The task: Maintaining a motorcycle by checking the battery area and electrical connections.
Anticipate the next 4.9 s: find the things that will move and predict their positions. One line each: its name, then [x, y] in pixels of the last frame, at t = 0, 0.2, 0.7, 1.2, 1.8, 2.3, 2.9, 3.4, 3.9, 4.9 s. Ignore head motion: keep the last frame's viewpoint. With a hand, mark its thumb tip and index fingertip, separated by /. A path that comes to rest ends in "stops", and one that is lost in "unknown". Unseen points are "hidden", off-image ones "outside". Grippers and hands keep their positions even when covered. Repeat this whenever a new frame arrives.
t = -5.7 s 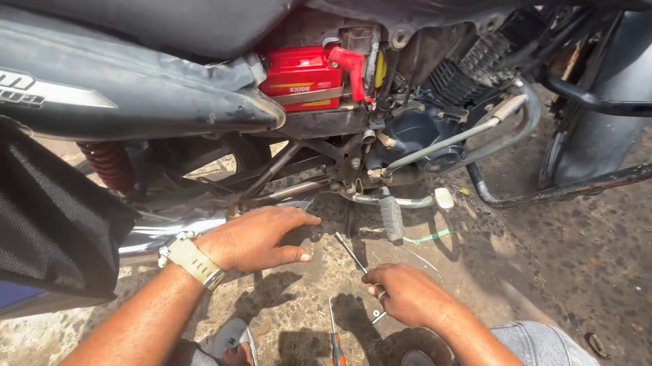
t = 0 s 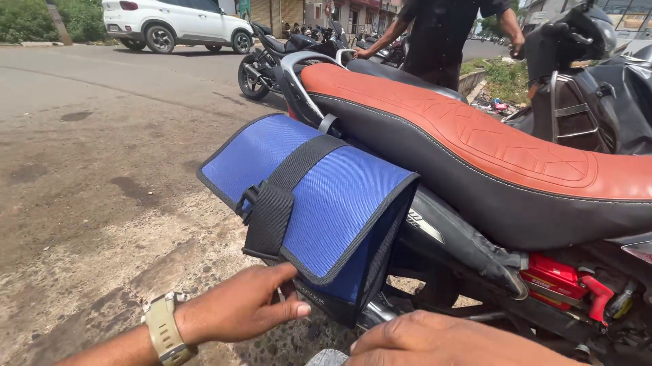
blue saddlebag flap with black buckle strap: [306, 193] [320, 134] [403, 78] [357, 175] stops
red cardboard box with white label: hidden hidden [336, 176] [373, 183] [362, 189] [354, 194] [353, 194] hidden hidden hidden
small red cardboard scrap: hidden hidden hidden hidden hidden hidden [406, 174] [534, 353] outside outside
left hand: [305, 295]/[294, 272] [317, 195]/[314, 162] [367, 93]/[386, 45] [357, 187]/[350, 157] [350, 203]/[354, 176] [360, 185]/[363, 180] [357, 194]/[357, 188] [329, 255]/[339, 234] outside outside
right hand: outside [397, 355]/[376, 338] [381, 186]/[360, 178] [384, 154]/[366, 136] [373, 186]/[365, 174] [377, 181]/[367, 174] [407, 175]/[391, 163] [524, 357]/[533, 337] outside outside

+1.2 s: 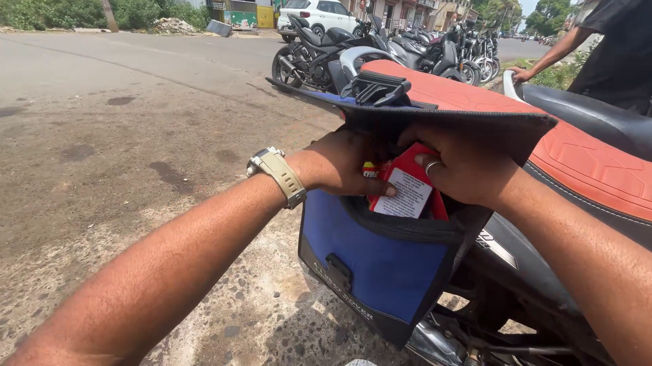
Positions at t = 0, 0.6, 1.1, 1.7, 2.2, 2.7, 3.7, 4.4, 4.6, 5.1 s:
red cardboard box with white label: [407, 188] [394, 193] [385, 197] [384, 197] hidden hidden hidden hidden hidden hidden
small red cardboard scrap: hidden hidden hidden [448, 182] outside outside outside outside outside outside
left hand: [396, 190]/[389, 159] [384, 206]/[390, 178] [395, 188]/[398, 184] [392, 198]/[391, 191] [356, 257]/[369, 236] outside outside outside outside outside
right hand: [426, 159]/[409, 138] [409, 191]/[400, 178] [414, 186]/[403, 178] [449, 183]/[433, 169] outside outside outside outside outside outside

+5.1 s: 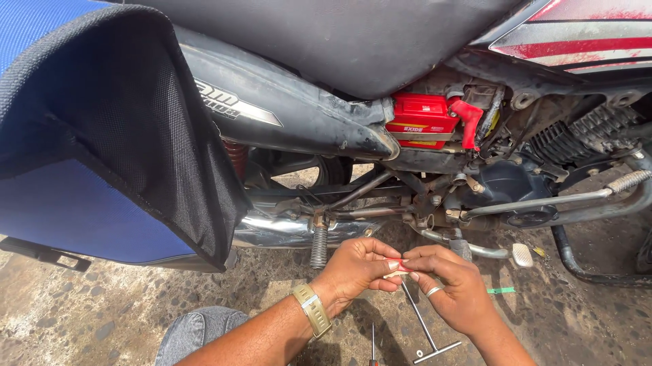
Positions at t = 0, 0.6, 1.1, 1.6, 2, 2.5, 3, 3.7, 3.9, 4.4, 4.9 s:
small red cardboard scrap: [397, 269] [396, 271] [400, 271] [403, 266] [397, 259] [400, 260] [402, 257] [405, 264] [393, 270] [390, 255] hidden
left hand: [398, 260]/[398, 258] [397, 272]/[394, 267] [397, 263]/[394, 264] [401, 271]/[402, 262] [395, 265]/[392, 251] [397, 268]/[395, 254] [396, 264]/[394, 263] [394, 265]/[389, 259] [388, 265]/[386, 258] [381, 249]/[385, 247] [350, 158]/[343, 148]
right hand: [415, 275]/[408, 263] [407, 274]/[405, 267] [406, 276]/[406, 268] [409, 266]/[407, 258] [405, 273]/[402, 252] [409, 271]/[405, 253] [407, 271]/[404, 262] [409, 270]/[409, 261] [406, 275]/[396, 263] [402, 268]/[393, 250] [405, 139]/[397, 131]

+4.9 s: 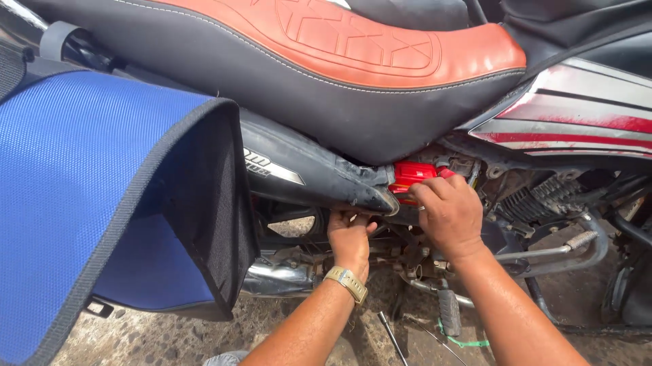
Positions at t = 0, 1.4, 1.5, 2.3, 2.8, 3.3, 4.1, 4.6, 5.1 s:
metal T-handle socket wrench: [394, 341] [394, 341] [394, 341] outside outside [383, 365] outside [380, 356] outside
left hand: [367, 208]/[360, 198] [387, 197]/[383, 198] [385, 201]/[382, 200] [396, 218]/[397, 219] [397, 218]/[396, 219] [394, 211]/[399, 212] [409, 229]/[395, 212] [417, 238]/[405, 218] [417, 237]/[407, 219]
right hand: [422, 194]/[416, 187] [412, 194]/[413, 184] [412, 197]/[411, 188] outside outside outside outside outside [439, 350]/[441, 345]

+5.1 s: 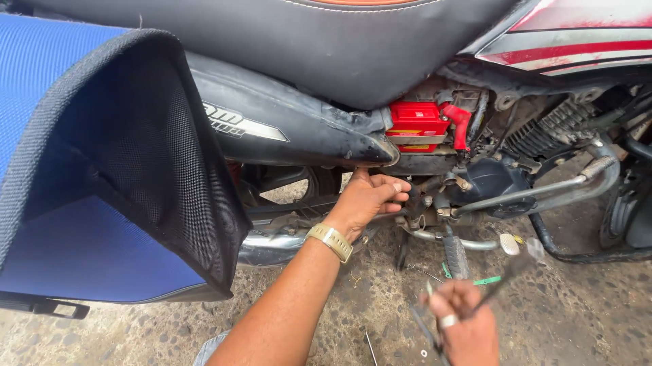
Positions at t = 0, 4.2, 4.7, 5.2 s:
metal T-handle socket wrench: [438, 341] [459, 272] [469, 272] [396, 258]
left hand: [398, 185]/[387, 166] [374, 161]/[389, 160] [375, 162]/[389, 162] [382, 160]/[387, 159]

